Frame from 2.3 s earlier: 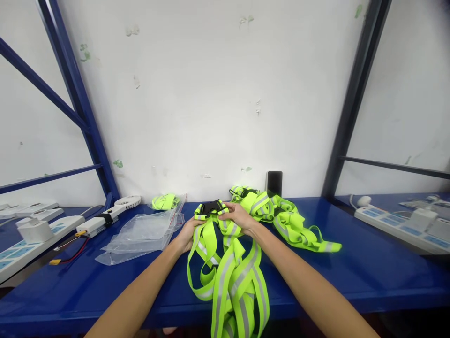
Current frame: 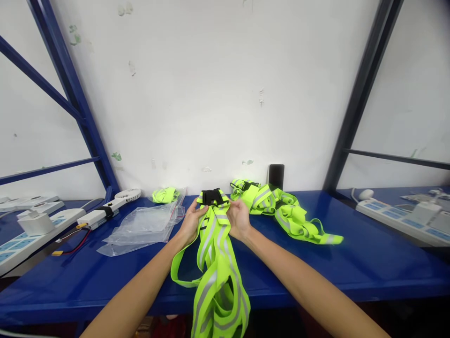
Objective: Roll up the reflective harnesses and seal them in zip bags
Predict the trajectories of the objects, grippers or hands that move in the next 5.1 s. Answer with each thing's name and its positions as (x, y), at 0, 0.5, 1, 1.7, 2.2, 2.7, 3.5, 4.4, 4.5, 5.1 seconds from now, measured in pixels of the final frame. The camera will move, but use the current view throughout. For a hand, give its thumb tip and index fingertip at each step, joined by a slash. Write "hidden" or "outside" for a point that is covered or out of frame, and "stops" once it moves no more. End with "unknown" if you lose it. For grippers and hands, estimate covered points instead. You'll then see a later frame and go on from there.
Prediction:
neon yellow reflective harness: (215, 261) (212, 261) (211, 261) (210, 262) (223, 260) (216, 245) (213, 230) (211, 220) (210, 220) (214, 217)
left hand: (212, 207)/(207, 196) (207, 214)/(206, 202) (208, 204)/(207, 199) (215, 209)/(214, 207) (221, 217)/(220, 208) (210, 214)/(212, 207) (211, 205)/(214, 204) (211, 206)/(213, 204) (214, 212)/(218, 211) (220, 221)/(220, 219)
right hand: (230, 198)/(215, 198) (214, 207)/(216, 205) (216, 209)/(223, 201) (224, 198)/(231, 206) (225, 197)/(226, 193) (219, 203)/(218, 209) (220, 209)/(224, 195) (218, 210)/(214, 193) (219, 210)/(214, 192) (229, 212)/(215, 195)

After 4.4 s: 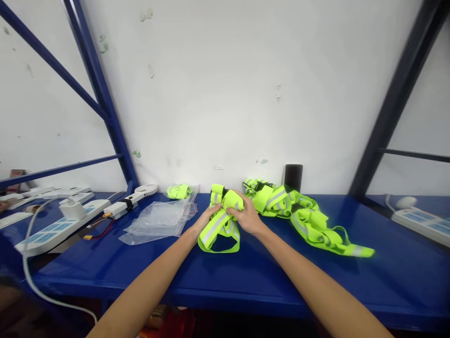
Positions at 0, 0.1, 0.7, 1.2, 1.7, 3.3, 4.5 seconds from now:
neon yellow reflective harness: (221, 218) (220, 218) (224, 216) (220, 212) (223, 208) (221, 206) (232, 202)
left hand: (221, 205)/(223, 202) (224, 211)/(228, 210) (230, 220)/(230, 218) (220, 202)/(222, 217) (224, 208)/(225, 210) (220, 213)/(220, 196) (195, 202)/(200, 193)
right hand: (228, 209)/(225, 191) (229, 209)/(224, 191) (239, 211)/(225, 193) (239, 218)/(220, 202) (229, 207)/(226, 198) (229, 204)/(228, 194) (232, 204)/(236, 194)

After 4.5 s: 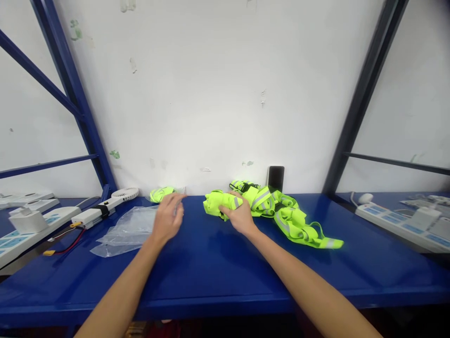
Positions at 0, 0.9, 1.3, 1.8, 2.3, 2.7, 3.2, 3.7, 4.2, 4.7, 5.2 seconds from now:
neon yellow reflective harness: (221, 204) (209, 212) (205, 218) (213, 212) (216, 207) (215, 208) (211, 214) (209, 218) (207, 220) (204, 221) (206, 214)
clear plastic zip bag: (143, 221) (158, 214) (159, 208) (175, 210) (176, 210) (175, 214) (171, 221) (172, 225) (171, 225) (170, 225) (177, 222)
left hand: (183, 205)/(188, 195) (168, 207)/(177, 202) (181, 211)/(190, 204) (200, 223)/(201, 200) (197, 220)/(201, 202) (199, 221)/(198, 201) (202, 231)/(197, 201) (203, 234)/(199, 204) (204, 233)/(200, 203) (203, 229)/(196, 212) (203, 222)/(200, 203)
right hand: (221, 206)/(225, 196) (209, 215)/(214, 202) (205, 220)/(207, 214) (215, 210)/(216, 206) (218, 205)/(218, 200) (216, 206)/(217, 201) (213, 216)/(216, 203) (212, 223)/(207, 203) (207, 224)/(205, 211) (205, 228)/(200, 216) (210, 224)/(201, 215)

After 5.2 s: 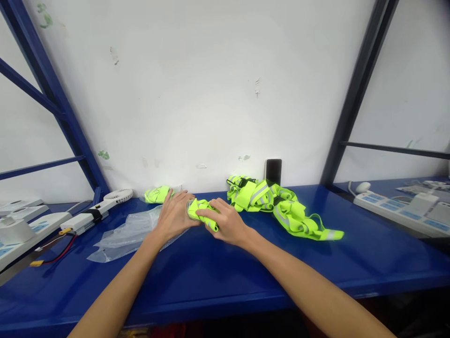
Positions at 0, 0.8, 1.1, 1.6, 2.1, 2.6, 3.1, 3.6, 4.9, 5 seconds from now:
neon yellow reflective harness: (202, 213) (207, 217) (209, 214) (207, 216) (210, 217) (207, 212) (205, 213) (205, 214) stops
clear plastic zip bag: (171, 223) (174, 226) (177, 227) (181, 227) (190, 225) (192, 232) (194, 242) (200, 243) (198, 232) (199, 234)
left hand: (200, 222)/(195, 202) (207, 217)/(204, 209) (208, 218)/(206, 207) (209, 224)/(206, 207) (217, 228)/(210, 207) (214, 226)/(203, 203) (212, 224)/(206, 202) (219, 226)/(213, 207) (222, 224)/(206, 202) (222, 222)/(206, 202)
right hand: (206, 223)/(196, 215) (208, 223)/(198, 213) (209, 221)/(202, 192) (207, 225)/(203, 199) (211, 205)/(212, 202) (216, 227)/(210, 204) (223, 222)/(211, 210) (211, 221)/(214, 208) (210, 218)/(211, 211) (210, 216)/(210, 204)

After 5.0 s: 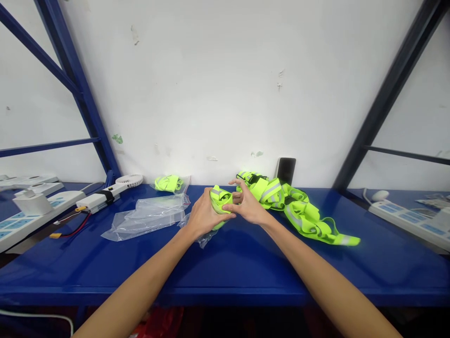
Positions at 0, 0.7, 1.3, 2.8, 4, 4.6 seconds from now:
neon yellow reflective harness: (221, 205) (211, 222) (224, 239) (218, 236) (215, 239) (215, 238)
clear plastic zip bag: (210, 224) (206, 229) (224, 238) (216, 235) (213, 240) (213, 239)
left hand: (233, 215)/(217, 193) (230, 203)/(221, 194) (222, 191)/(227, 198) (220, 204)/(221, 211) (221, 208)/(224, 213) (223, 208)/(224, 213)
right hand: (223, 208)/(223, 196) (223, 212)/(225, 213) (229, 197)/(230, 214) (227, 208)/(226, 211) (225, 211)/(226, 212) (225, 212)/(225, 214)

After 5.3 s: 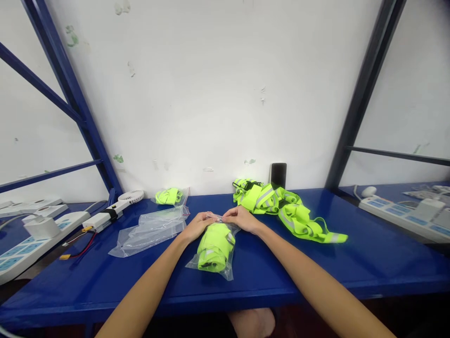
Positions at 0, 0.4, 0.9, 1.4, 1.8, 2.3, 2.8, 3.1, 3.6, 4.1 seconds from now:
left hand: (219, 218)/(221, 223) (217, 216)/(219, 222) (217, 216)/(219, 221) (217, 215)/(219, 220) (217, 215)/(219, 220) (218, 217)/(220, 222) (214, 211)/(212, 215) (218, 214)/(215, 218) (218, 215)/(217, 220) (222, 219)/(221, 224)

